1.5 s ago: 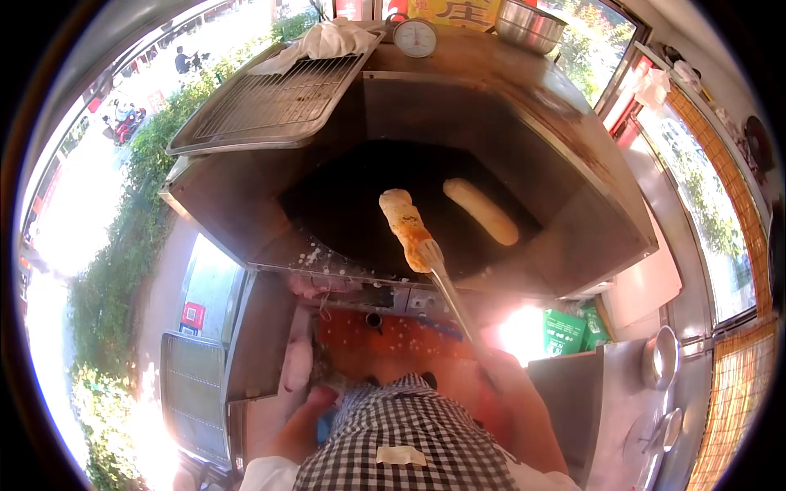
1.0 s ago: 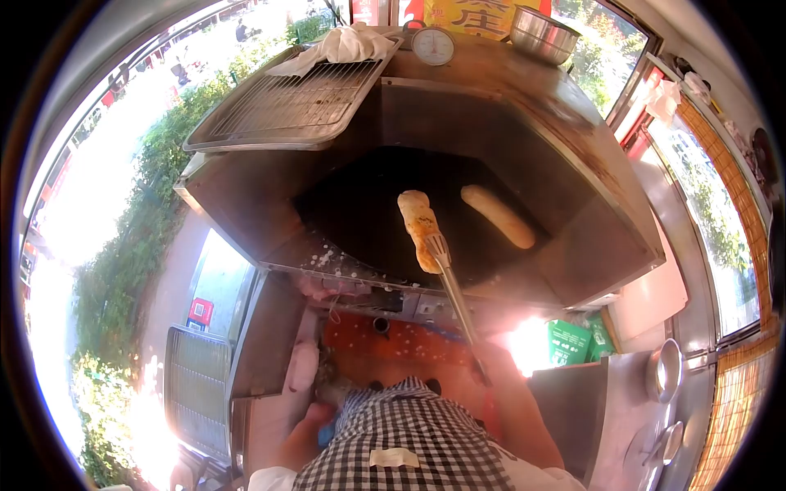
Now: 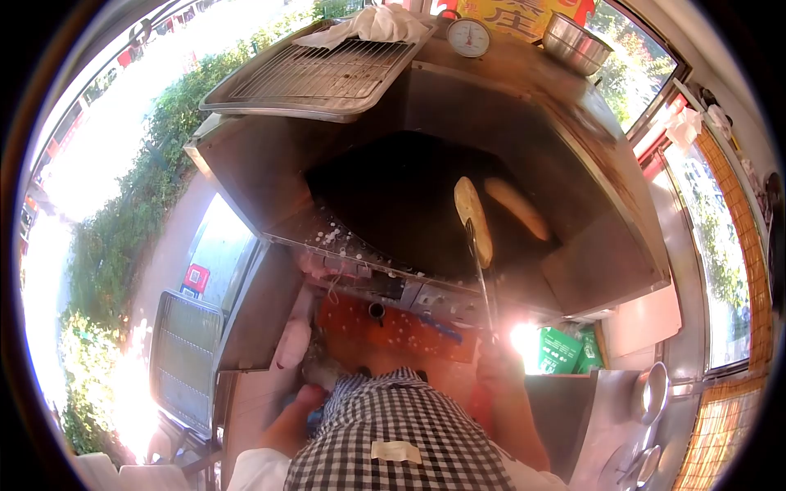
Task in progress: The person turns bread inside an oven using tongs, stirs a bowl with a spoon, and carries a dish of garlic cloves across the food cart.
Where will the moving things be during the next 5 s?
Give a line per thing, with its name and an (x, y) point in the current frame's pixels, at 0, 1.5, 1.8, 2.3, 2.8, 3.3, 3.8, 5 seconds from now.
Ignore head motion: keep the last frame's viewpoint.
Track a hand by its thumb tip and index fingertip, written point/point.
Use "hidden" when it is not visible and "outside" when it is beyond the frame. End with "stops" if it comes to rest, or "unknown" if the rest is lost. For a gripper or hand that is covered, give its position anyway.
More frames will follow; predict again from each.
long bread with mottled crust: (473, 222) (530, 229) stops
left hand: (326, 394)/(325, 400) (334, 383)/(332, 389) (335, 385)/(332, 391) (336, 390)/(335, 394) (343, 396)/(340, 399) (351, 412)/(350, 406) (356, 411)/(352, 411) (327, 400)/(325, 399)
right hand: (509, 331)/(490, 337) (498, 338)/(490, 346) (495, 342)/(485, 351) (496, 340)/(484, 348) (500, 340)/(490, 345) (499, 338)/(485, 338) (499, 335)/(483, 338) (472, 334)/(457, 332)

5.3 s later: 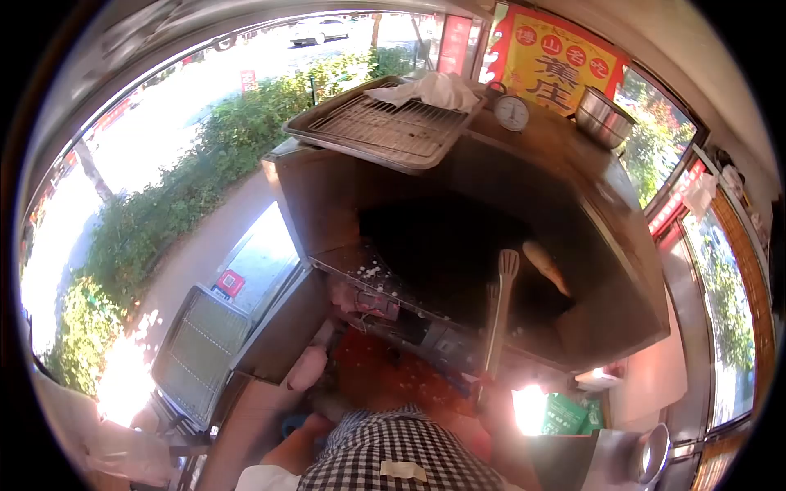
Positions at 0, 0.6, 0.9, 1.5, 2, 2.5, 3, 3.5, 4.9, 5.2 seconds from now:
metal tongs: (497, 325) (510, 332) (511, 333) (499, 332) (497, 329) (493, 328) (491, 326) (483, 321) (433, 309) (417, 300)
left hand: (331, 429)/(329, 428) (335, 427)/(330, 430) (335, 432)/(331, 431) (335, 429)/(333, 429) (343, 423)/(339, 428) (348, 423)/(344, 429) (341, 425)/(336, 427) stops
right hand: (485, 375)/(478, 375) (496, 378)/(488, 380) (500, 380)/(491, 381) (496, 379)/(489, 389) (496, 379)/(488, 386) (494, 377)/(486, 383) (491, 375)/(482, 381) (486, 374)/(477, 378) (448, 355)/(434, 360) (430, 338)/(420, 346)

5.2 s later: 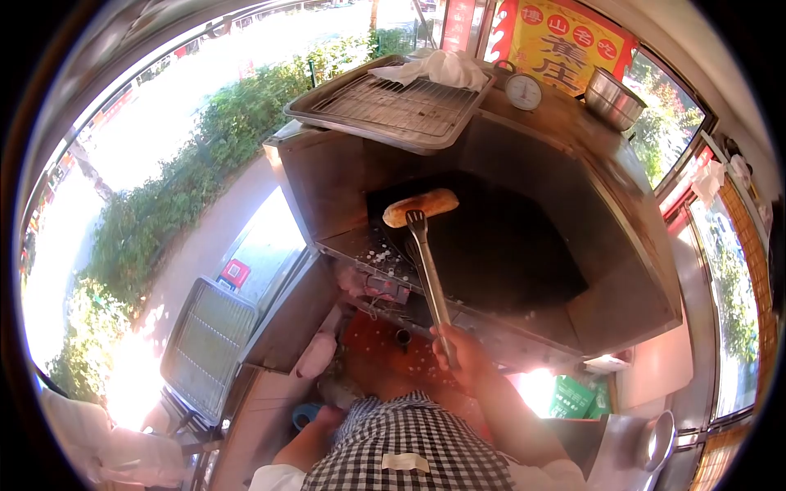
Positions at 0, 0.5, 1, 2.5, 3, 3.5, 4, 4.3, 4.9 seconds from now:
metal tongs: (432, 286) (417, 270) (465, 299) (538, 324) (528, 314) (487, 321) (520, 310) (512, 304) (480, 319)
long golden bread: (421, 207) (422, 211) (452, 227) (516, 236) (522, 238) (509, 235) (515, 238) (512, 237) (494, 244)
right hand: (446, 325)/(436, 334) (423, 294)/(417, 304) (471, 339)/(461, 344) (536, 372)/(522, 378) (535, 340)/(524, 347) (502, 362)/(490, 369) (523, 347)/(514, 354) (514, 335)/(508, 343) (495, 359)/(484, 367)

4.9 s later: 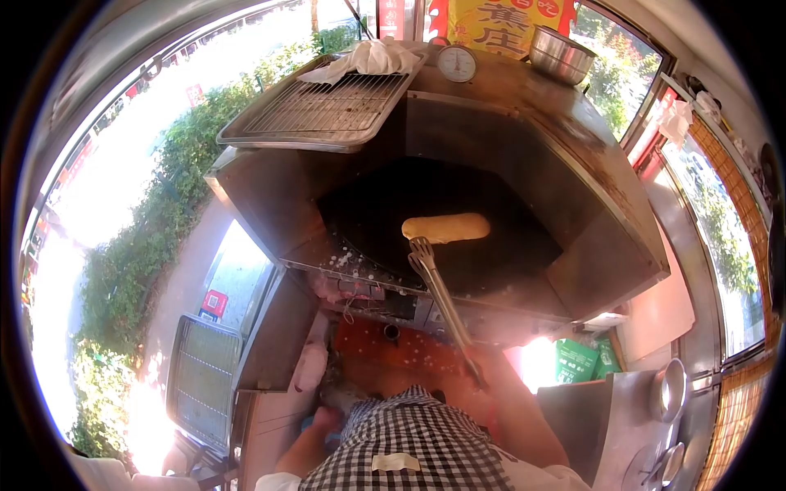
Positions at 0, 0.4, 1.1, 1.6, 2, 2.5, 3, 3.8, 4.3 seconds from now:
metal tongs: (446, 307) (474, 303) (459, 294) (448, 301) (424, 297) (422, 295) (389, 339) (392, 337) (385, 337)
long golden bread: (446, 227) (452, 229) (468, 230) (470, 238) stops
left hand: (340, 417)/(339, 420) (344, 421)/(346, 421) (343, 422)/(343, 420) (346, 426)/(339, 429) (345, 420)/(346, 420) (341, 412)/(340, 418) (320, 321)/(327, 326) (302, 311)/(308, 316) (259, 456)/(250, 451)
right hand: (469, 346)/(461, 355) (493, 348)/(484, 356) (477, 329)/(469, 339) (470, 343)/(463, 351) (448, 335)/(444, 344) (451, 341)/(443, 348) (440, 384)/(432, 384) (447, 392)/(441, 393) (441, 391)/(435, 391)

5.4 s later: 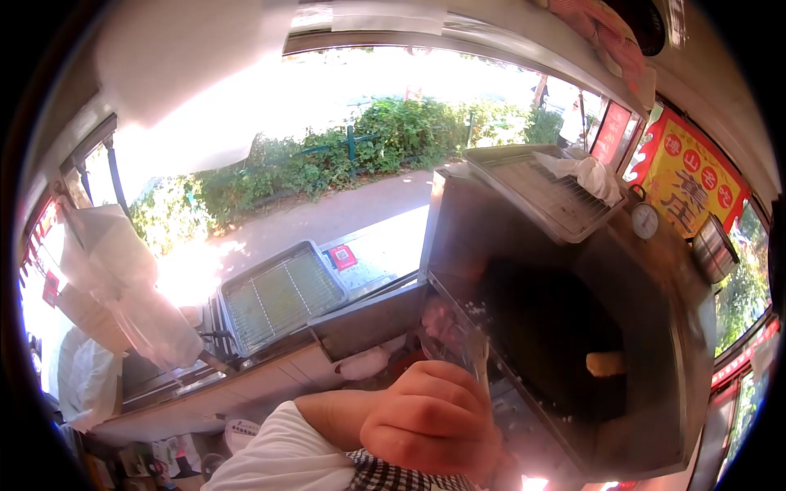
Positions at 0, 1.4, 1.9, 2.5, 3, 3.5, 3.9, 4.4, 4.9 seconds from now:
metal tongs: (483, 365) (561, 413) (565, 415) (575, 425) (546, 421) (493, 411) (493, 413) (536, 428) (557, 429)
left hand: (483, 461)/(487, 448) (366, 434)/(359, 429) (389, 437)/(381, 442) (375, 442)/(370, 437) (355, 429)/(350, 426) (310, 433)/(308, 432) (325, 430)/(321, 432) (347, 440)/(345, 440) (342, 445)/(342, 443)
right hand: (488, 460)/(481, 454) (544, 472)/(534, 468) (548, 470)/(537, 466) (552, 482)/(541, 477) (516, 478)/(506, 474) (461, 474)/(456, 468) (463, 475)/(457, 469) (501, 486)/(496, 478) (522, 484)/(513, 480)

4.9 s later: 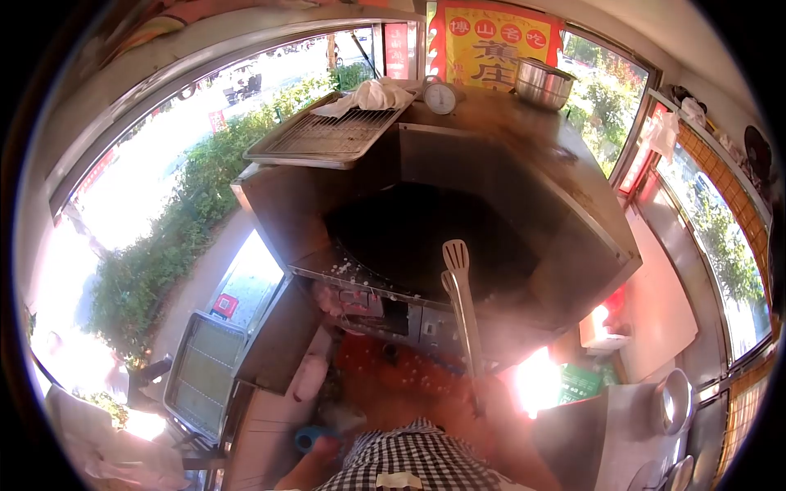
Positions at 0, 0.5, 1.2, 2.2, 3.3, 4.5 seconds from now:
metal tongs: (467, 313) (474, 308) (501, 310) (503, 309) (435, 295) (455, 303)
left hand: (341, 452)/(340, 451) (347, 449)/(345, 448) (356, 444)/(355, 453) (364, 436)/(366, 443) (325, 426)/(325, 428) (337, 435)/(335, 444)
right hand: (478, 379)/(468, 380) (484, 366)/(475, 369) (509, 360)/(502, 367) (513, 361)/(502, 366) (440, 344)/(432, 349) (455, 354)/(454, 359)

